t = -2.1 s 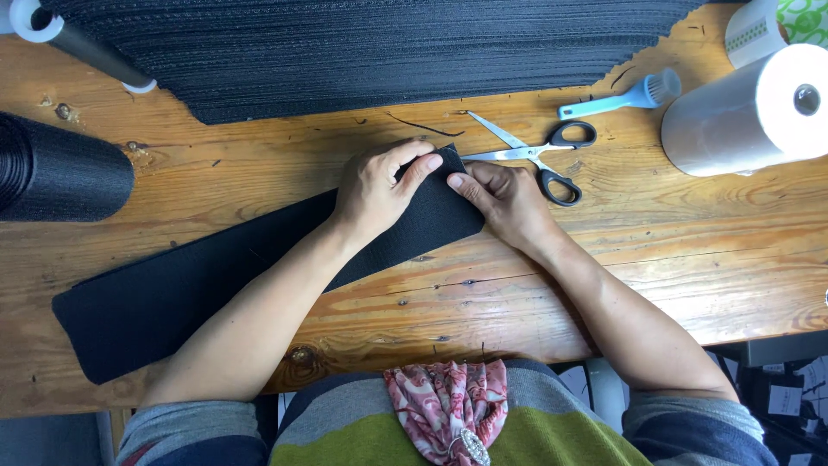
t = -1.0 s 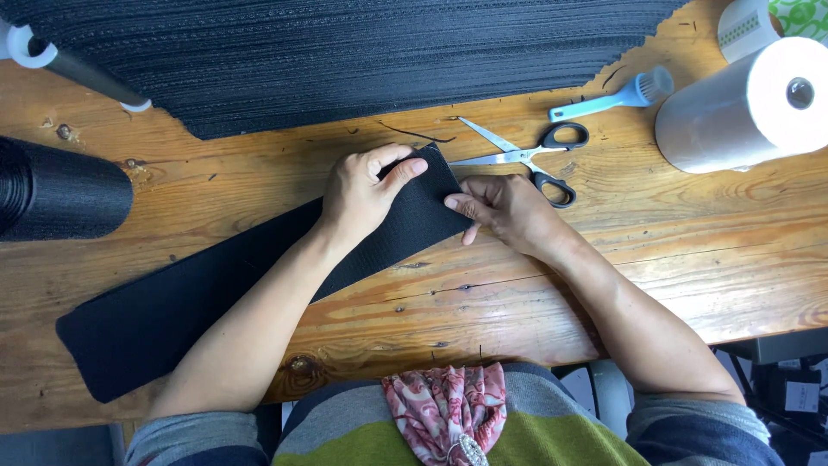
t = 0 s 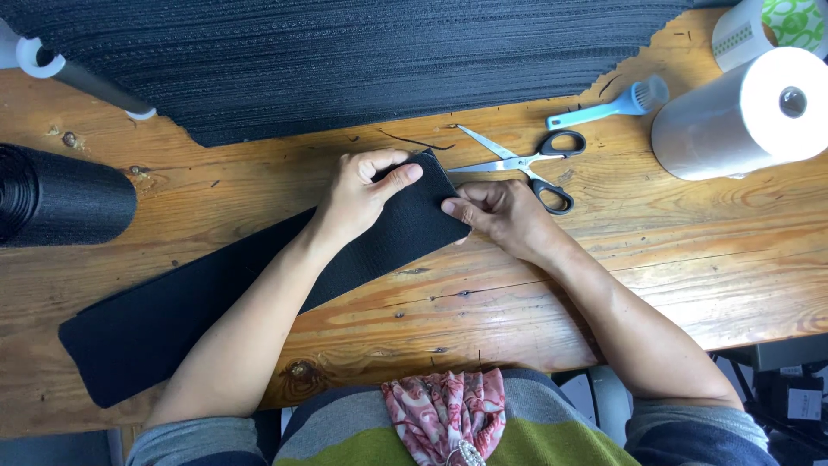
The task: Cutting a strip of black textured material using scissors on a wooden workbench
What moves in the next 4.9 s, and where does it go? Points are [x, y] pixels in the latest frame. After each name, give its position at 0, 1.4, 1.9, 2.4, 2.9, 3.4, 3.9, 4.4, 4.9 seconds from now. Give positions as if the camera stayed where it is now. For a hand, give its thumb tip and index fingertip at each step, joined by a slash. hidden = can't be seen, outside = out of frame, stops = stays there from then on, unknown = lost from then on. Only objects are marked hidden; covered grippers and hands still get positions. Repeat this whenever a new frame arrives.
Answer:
left hand: [422, 166]/[421, 165] [430, 176]/[421, 175] [429, 175]/[420, 176] [430, 176]/[420, 177] [430, 174]/[421, 174] [413, 180]/[401, 180] [415, 187]/[403, 185] [413, 184]/[399, 191] [419, 184]/[404, 193]
right hand: [448, 207]/[459, 229] [445, 213]/[461, 235] [442, 212]/[462, 235] [441, 210]/[462, 234] [441, 211]/[457, 233] [435, 216]/[454, 238] [438, 230]/[462, 250] [439, 227]/[456, 248] [441, 203]/[453, 221]

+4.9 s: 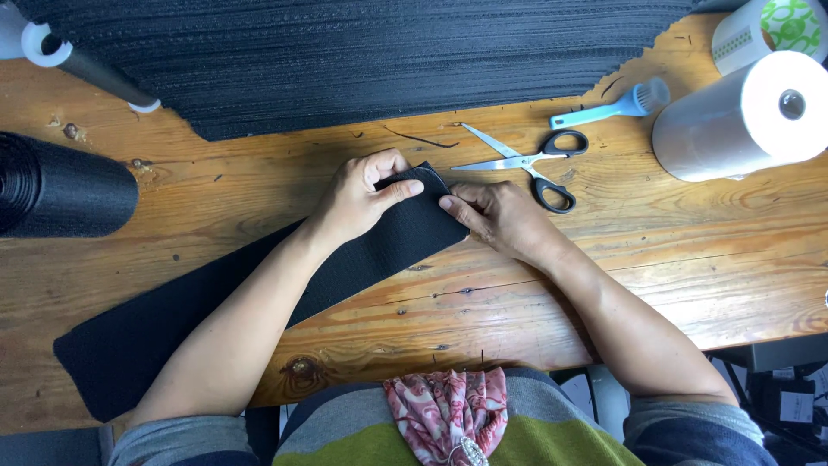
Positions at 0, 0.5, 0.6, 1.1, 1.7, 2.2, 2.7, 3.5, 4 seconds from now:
left hand: [424, 181]/[409, 189] [423, 183]/[407, 189] [423, 178]/[410, 190] [420, 169]/[413, 186] [420, 175]/[416, 182] [417, 171]/[414, 184] [420, 176]/[412, 169] stops
right hand: [445, 200]/[457, 219] [438, 190]/[450, 202] [435, 188]/[450, 203] [435, 184]/[453, 207] [438, 186]/[459, 212] [441, 204]/[460, 229] [441, 204]/[463, 231] [448, 227]/[473, 258] [454, 233]/[468, 258]

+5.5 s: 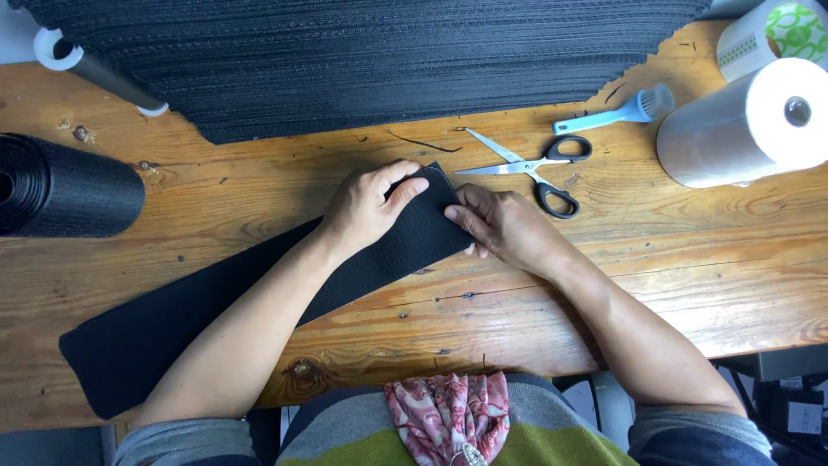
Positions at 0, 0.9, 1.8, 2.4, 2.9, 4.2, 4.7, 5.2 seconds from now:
black-handled scissors: [527, 167] [527, 167] [527, 167] [527, 167] [520, 158] [508, 176] [508, 170] [511, 163]
right hand: [453, 214]/[459, 225] [454, 215]/[462, 224] [457, 217]/[462, 216] [535, 198]/[549, 159] [553, 183]/[550, 165] [539, 199]/[549, 172] [530, 192]/[546, 171] [536, 189]/[538, 178]

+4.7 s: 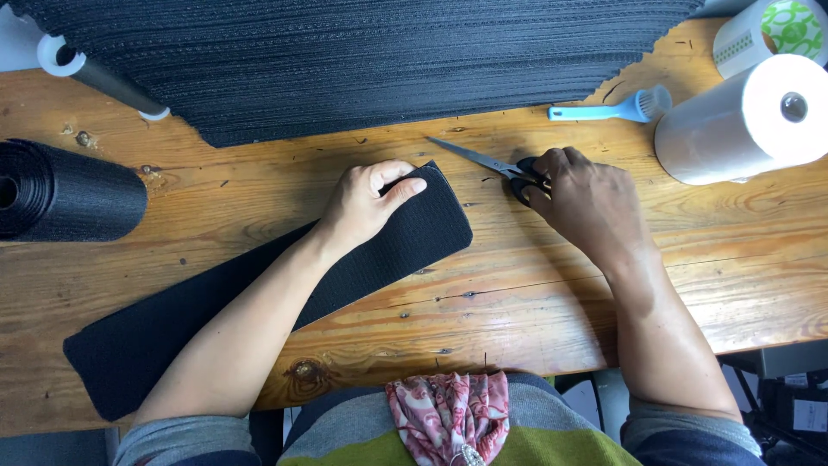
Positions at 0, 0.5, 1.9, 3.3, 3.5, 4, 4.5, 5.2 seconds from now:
black-handled scissors: [506, 170] [508, 162] [518, 166] stops
right hand: [529, 191]/[544, 170] [534, 189]/[536, 177] [542, 192]/[555, 164] [446, 224]/[466, 249] [445, 222]/[465, 247] [443, 224]/[461, 251] [463, 233]/[478, 259] [551, 200]/[565, 170]

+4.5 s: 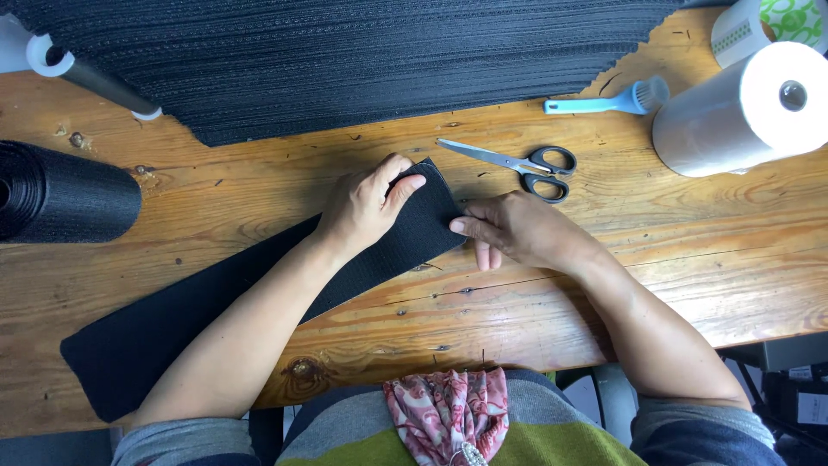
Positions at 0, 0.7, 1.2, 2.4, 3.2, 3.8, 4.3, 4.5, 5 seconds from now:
black-handled scissors: [517, 164] [516, 163] [500, 157] stops
right hand: [457, 228]/[474, 254] [547, 193]/[561, 163] [532, 177]/[534, 151] [464, 192]/[464, 187] [436, 212]/[455, 221] [432, 214]/[464, 229] [451, 221]/[475, 244] [453, 221]/[472, 244] [465, 211]/[470, 230]

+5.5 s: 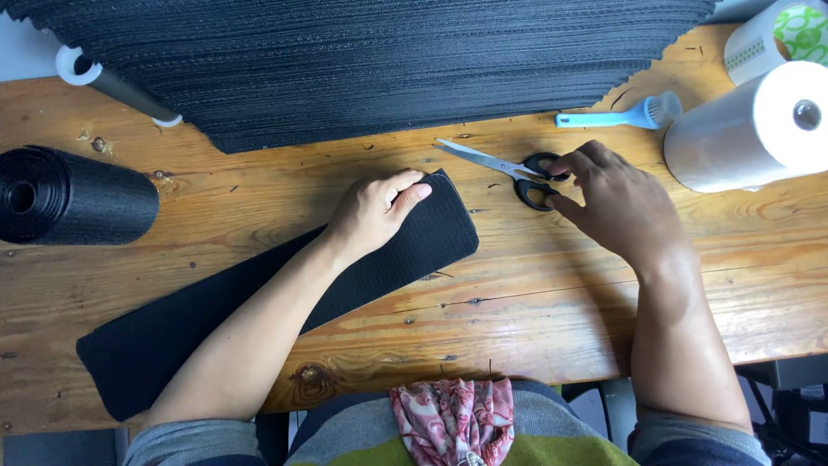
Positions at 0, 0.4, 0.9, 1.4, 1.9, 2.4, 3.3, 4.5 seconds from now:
black-handled scissors: [514, 170] [511, 168] [506, 165] [491, 180] [486, 187] [481, 187] [475, 185] [471, 181]
right hand: [553, 202]/[553, 171] [543, 194]/[554, 176] [528, 199]/[529, 178] [514, 221]/[509, 178] [513, 222]/[508, 189] [500, 228]/[501, 197] [503, 222]/[501, 187] [496, 219]/[495, 182]

